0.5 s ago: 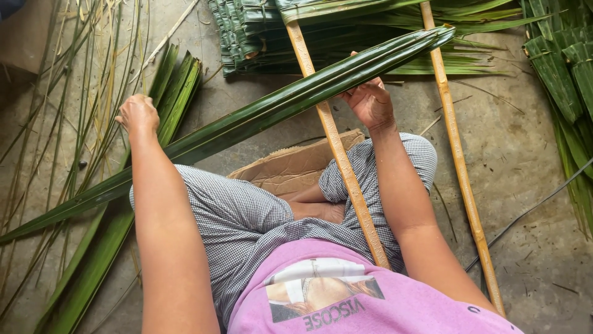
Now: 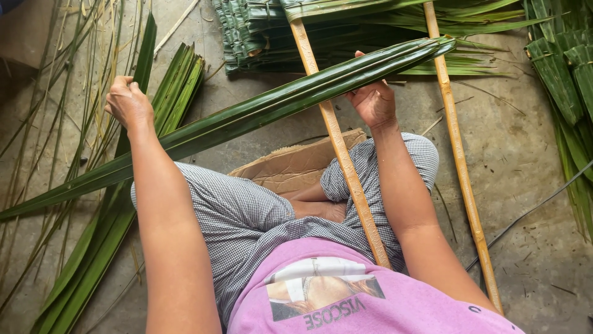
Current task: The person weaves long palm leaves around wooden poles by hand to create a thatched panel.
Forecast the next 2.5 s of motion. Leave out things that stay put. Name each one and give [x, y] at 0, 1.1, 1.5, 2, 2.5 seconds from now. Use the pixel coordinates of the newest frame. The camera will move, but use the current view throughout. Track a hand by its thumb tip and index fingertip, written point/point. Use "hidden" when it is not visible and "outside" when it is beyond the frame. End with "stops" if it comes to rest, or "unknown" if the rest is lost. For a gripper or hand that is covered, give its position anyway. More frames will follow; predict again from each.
single green palm leaf: [117, 165] [100, 190] stops
single green palm leaf: hidden [126, 185] [111, 169] [108, 188] [108, 188]
left hand: [132, 85]/[134, 79] [164, 97]/[163, 92] [141, 73]/[146, 71] [147, 97]/[164, 89] [179, 98]/[169, 96]
right hand: [363, 82]/[357, 53] [362, 80]/[355, 54] [365, 79]/[355, 54] [367, 78]/[357, 54] [373, 73]/[357, 55]

